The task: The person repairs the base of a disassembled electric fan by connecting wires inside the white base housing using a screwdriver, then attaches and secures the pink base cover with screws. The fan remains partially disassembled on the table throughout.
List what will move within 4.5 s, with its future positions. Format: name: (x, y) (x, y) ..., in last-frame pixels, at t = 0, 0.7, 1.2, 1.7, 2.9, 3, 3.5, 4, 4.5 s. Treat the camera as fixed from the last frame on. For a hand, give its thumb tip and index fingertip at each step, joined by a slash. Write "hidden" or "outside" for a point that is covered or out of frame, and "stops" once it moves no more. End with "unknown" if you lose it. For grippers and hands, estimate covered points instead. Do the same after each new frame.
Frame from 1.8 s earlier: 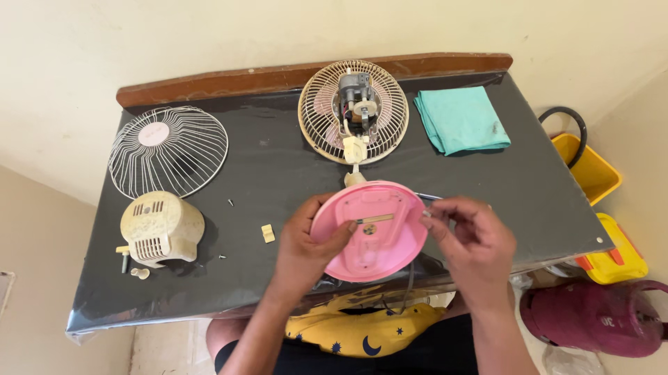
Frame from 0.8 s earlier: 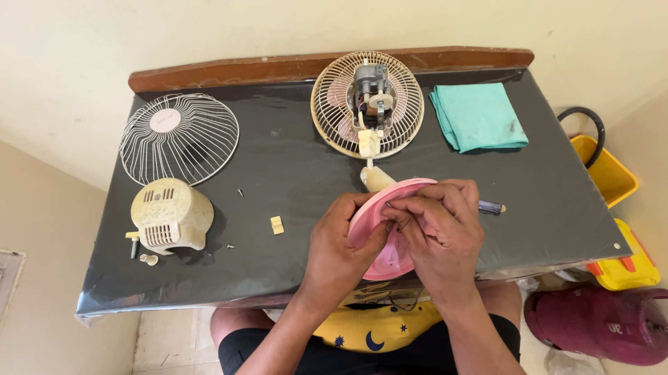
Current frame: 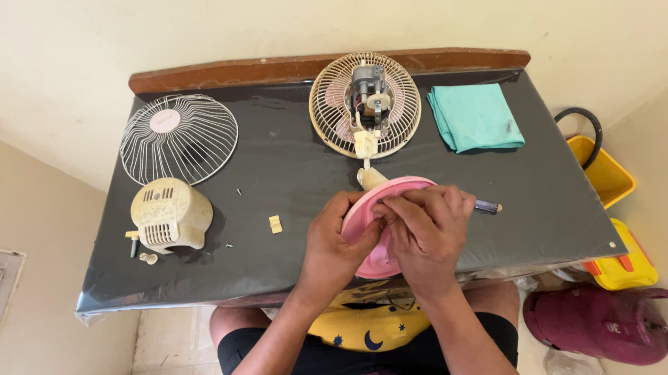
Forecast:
pink fan base: (384, 228) (382, 228) (385, 228) (382, 215) (402, 217) (404, 217) stops
blue-handled screwdriver: (481, 206) (481, 206) (481, 206) (470, 202) (453, 236) (450, 232) (448, 227) stops
small metal screw: (379, 202) (371, 199) (365, 196) (365, 196) (365, 196) (365, 196) (402, 187) (406, 188) (413, 187)
left hand: (381, 222)/(371, 201) (378, 221)/(368, 201) (376, 220)/(367, 201) (368, 205)/(359, 176) (388, 202)/(381, 172) (391, 202)/(382, 171) (393, 201)/(384, 171) (396, 201)/(387, 170) (397, 204)/(390, 174)
right hand: (379, 207)/(385, 200) (377, 208)/(379, 200) (390, 213)/(401, 202) (470, 225)/(477, 194) (450, 250)/(469, 238) (445, 245)/(463, 233) (440, 241)/(458, 227) (442, 239)/(459, 227) (444, 236)/(458, 225)

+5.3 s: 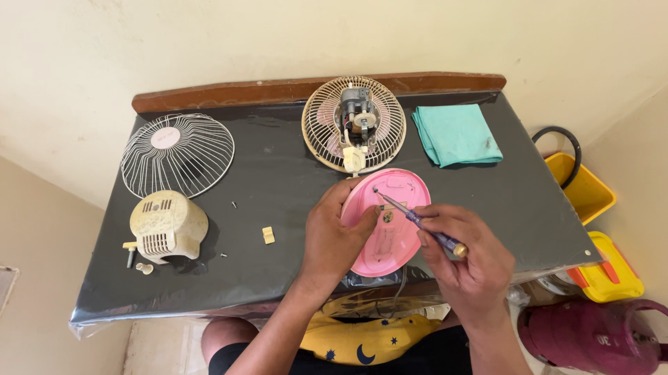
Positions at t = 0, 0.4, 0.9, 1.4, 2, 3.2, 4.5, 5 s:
right hand: (417, 230)/(429, 220) (422, 228)/(437, 218) (440, 232)/(463, 208) (441, 223)/(452, 205) (442, 228)/(454, 206) (437, 223)/(449, 214) (428, 229)/(453, 225) (439, 220)/(449, 213)

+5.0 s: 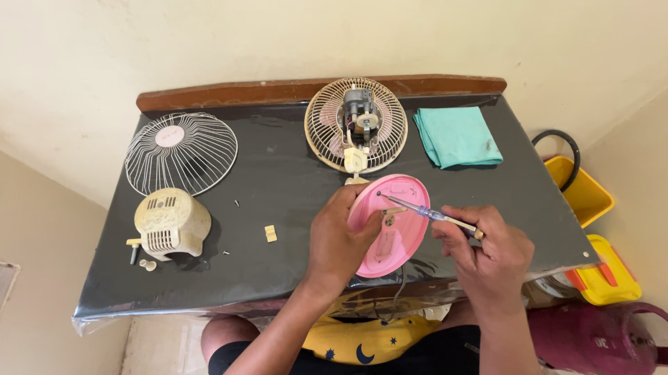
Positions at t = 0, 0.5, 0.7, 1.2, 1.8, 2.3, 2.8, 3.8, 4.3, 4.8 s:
pink fan base: (388, 225) (388, 226) (389, 226) (389, 226) (380, 226) (370, 221) stops
blue-handled screwdriver: (432, 215) (429, 211) (429, 215) (430, 216) (425, 212) (373, 226) (264, 246) (238, 248) (277, 245) (348, 254)
small metal screw: (379, 194) (379, 195) (378, 195) (354, 197) stops
small metal screw: (225, 252) (225, 252) (225, 252) (225, 252) (225, 252) (225, 252) (225, 252) (224, 246) (241, 240) (299, 246)
left hand: (379, 213)/(371, 189) (378, 215)/(369, 191) (378, 214)/(370, 191) (381, 215)/(372, 192) (369, 218)/(357, 189) (335, 236)/(320, 202) (188, 266)/(177, 254) (211, 253)/(202, 244) (227, 244)/(225, 241) (292, 247)/(286, 241)
right hand: (441, 220)/(450, 213) (435, 215)/(448, 211) (434, 217)/(449, 219) (445, 225)/(450, 217) (436, 218)/(443, 211) (390, 237)/(394, 224) (277, 256)/(275, 241) (252, 257)/(250, 243) (291, 251)/(292, 237) (366, 261)/(367, 244)

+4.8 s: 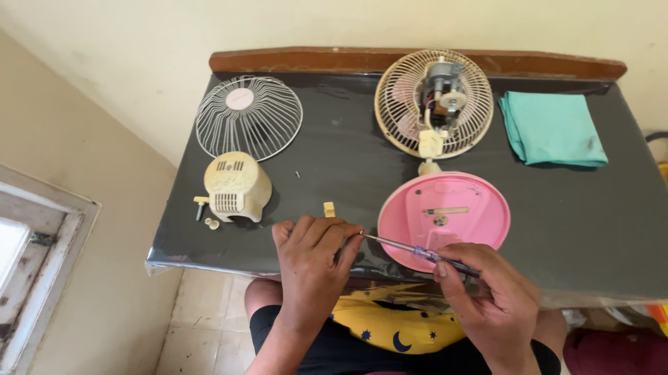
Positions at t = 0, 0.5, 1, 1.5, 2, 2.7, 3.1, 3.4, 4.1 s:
blue-handled screwdriver: (423, 253) (451, 264) (464, 270) (491, 279) (547, 289) (535, 257) (531, 252) (528, 252) (526, 247)
small metal screw: (362, 233) (387, 241) (396, 244) (424, 253) (480, 235) (477, 203) (474, 200) stops
left hand: (362, 235)/(357, 229) (392, 246)/(389, 240) (402, 249)/(401, 242) (425, 259)/(427, 253) (481, 244)/(493, 235) (482, 208)/(483, 206) (480, 207)/(482, 199) (479, 206)/(480, 202) (477, 212)/(487, 198)
right hand: (443, 264)/(447, 247) (471, 275)/(478, 261) (484, 280)/(492, 267) (517, 291)/(527, 281) (555, 303)/(579, 298) (534, 272)/(560, 268) (529, 265)/(554, 260) (526, 266)/(553, 261) (521, 259)/(551, 254)

